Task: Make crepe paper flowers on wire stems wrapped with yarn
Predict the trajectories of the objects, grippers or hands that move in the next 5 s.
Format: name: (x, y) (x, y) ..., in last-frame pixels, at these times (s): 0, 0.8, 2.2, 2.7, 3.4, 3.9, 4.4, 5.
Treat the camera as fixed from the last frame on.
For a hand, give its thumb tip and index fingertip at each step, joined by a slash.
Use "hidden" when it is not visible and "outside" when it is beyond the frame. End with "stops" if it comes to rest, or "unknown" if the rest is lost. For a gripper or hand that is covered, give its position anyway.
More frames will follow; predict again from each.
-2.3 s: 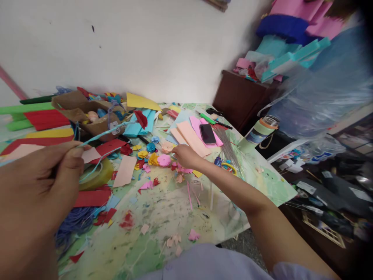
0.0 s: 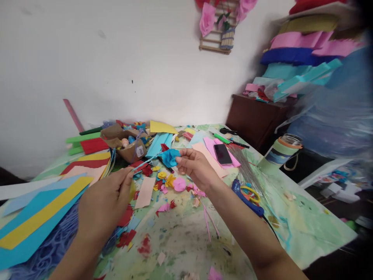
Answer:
yarn-wrapped wire stem with red flower: (147, 162) (150, 169) (149, 170) (150, 173) (139, 174) hidden hidden (127, 136)
blue crepe paper flower: (170, 158) (162, 165) (155, 169) (156, 169) (149, 165) hidden hidden (107, 146)
left hand: (130, 175)/(131, 171) (137, 180)/(138, 182) (138, 185)/(143, 181) (139, 186)/(142, 185) (131, 181)/(134, 178) unknown
right hand: (174, 159)/(177, 157) (162, 166)/(165, 169) (160, 169)/(166, 170) (161, 166)/(165, 169) (151, 186)/(147, 166) (163, 192)/(160, 184) (119, 192)/(123, 177) (125, 207)/(122, 206)

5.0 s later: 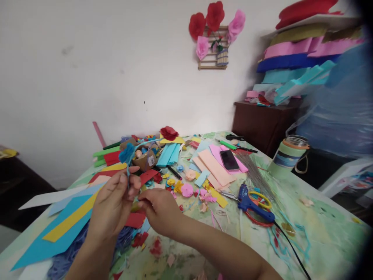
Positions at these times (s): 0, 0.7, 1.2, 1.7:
yarn-wrapped wire stem with red flower: (140, 145) (155, 165) (165, 179) (169, 174)
blue crepe paper flower: (126, 153) (162, 162) (182, 168) (189, 165)
right hand: (138, 204)/(136, 204) (132, 211)/(129, 199) (153, 186)/(153, 173) (162, 178)/(160, 178)

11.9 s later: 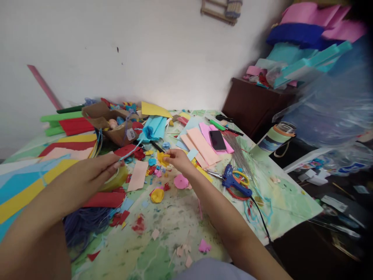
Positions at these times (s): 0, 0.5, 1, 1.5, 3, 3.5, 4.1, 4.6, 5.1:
yarn-wrapped wire stem with red flower: (131, 152) (143, 152) (148, 159) (148, 157) (136, 146) (145, 154) (149, 152) (156, 158) (151, 154)
blue crepe paper flower: (147, 135) (158, 134) (168, 139) (168, 139) (157, 150) (160, 160) (174, 153) (174, 159) (168, 151)
yellow crepe paper petal piece: (163, 159) (165, 147) (164, 148) (162, 149) (175, 135) (165, 145) (157, 148) (156, 148) (168, 135)
left hand: (120, 166)/(122, 165) (135, 165)/(130, 174) (141, 170)/(133, 180) (141, 169)/(134, 180) (113, 148)/(118, 144) (136, 155)/(134, 151) (136, 158)/(142, 154) (147, 164)/(149, 160) (138, 162)/(140, 159)
right hand: (163, 158)/(162, 158) (167, 149)/(167, 147) unknown

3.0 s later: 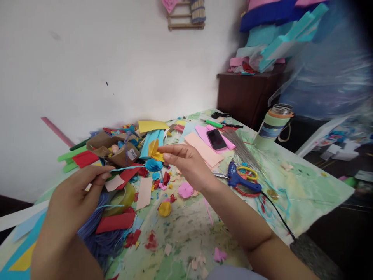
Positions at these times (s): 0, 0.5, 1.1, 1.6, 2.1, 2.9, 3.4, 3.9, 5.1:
yarn-wrapped wire stem with red flower: (128, 168) (135, 174) (139, 171) (145, 176) (141, 173) (142, 207) stops
blue crepe paper flower: (154, 165) (156, 175) (169, 165) (170, 171) (163, 164) (157, 176) stops
yellow crepe paper petal piece: (156, 151) (150, 162) (145, 166) (144, 166) (151, 152) (177, 191) (181, 198) (184, 194) (181, 194)
blue hot glue gun: (240, 180) (240, 180) (240, 180) (240, 180) (240, 180) (240, 180) (240, 180) (239, 176) (257, 162)
left hand: (107, 176)/(112, 170) (126, 177)/(126, 174) (127, 180)/(134, 174) (137, 184)/(140, 179) (129, 183)/(132, 179) (151, 199)/(151, 201) (184, 202)/(179, 180) (189, 197)/(185, 183) (181, 195)/(177, 187)
right hand: (163, 155)/(158, 150) (151, 175)/(149, 159) (151, 169)/(149, 168) (150, 168)/(148, 167) (158, 158)/(157, 160) (181, 186)/(181, 186) (187, 196)/(190, 202) (221, 187)/(220, 178) (264, 172)/(265, 164)

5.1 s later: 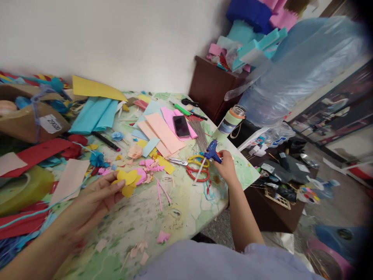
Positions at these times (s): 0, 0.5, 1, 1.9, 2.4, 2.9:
yellow crepe paper petal piece: (128, 182) (129, 183) (132, 186) (122, 178) stops
blue hot glue gun: (212, 152) (215, 158) (214, 158) (181, 191) stops
left hand: (128, 183)/(124, 174) (130, 184)/(127, 176) (133, 186)/(129, 177) (122, 181)/(121, 172) (126, 182)/(121, 177) (122, 178)/(124, 163)
right hand: (215, 161)/(217, 154) (221, 164)/(220, 159) (219, 164)/(218, 158) (194, 179)/(189, 169) (199, 169)/(196, 164) (209, 169)/(197, 155)

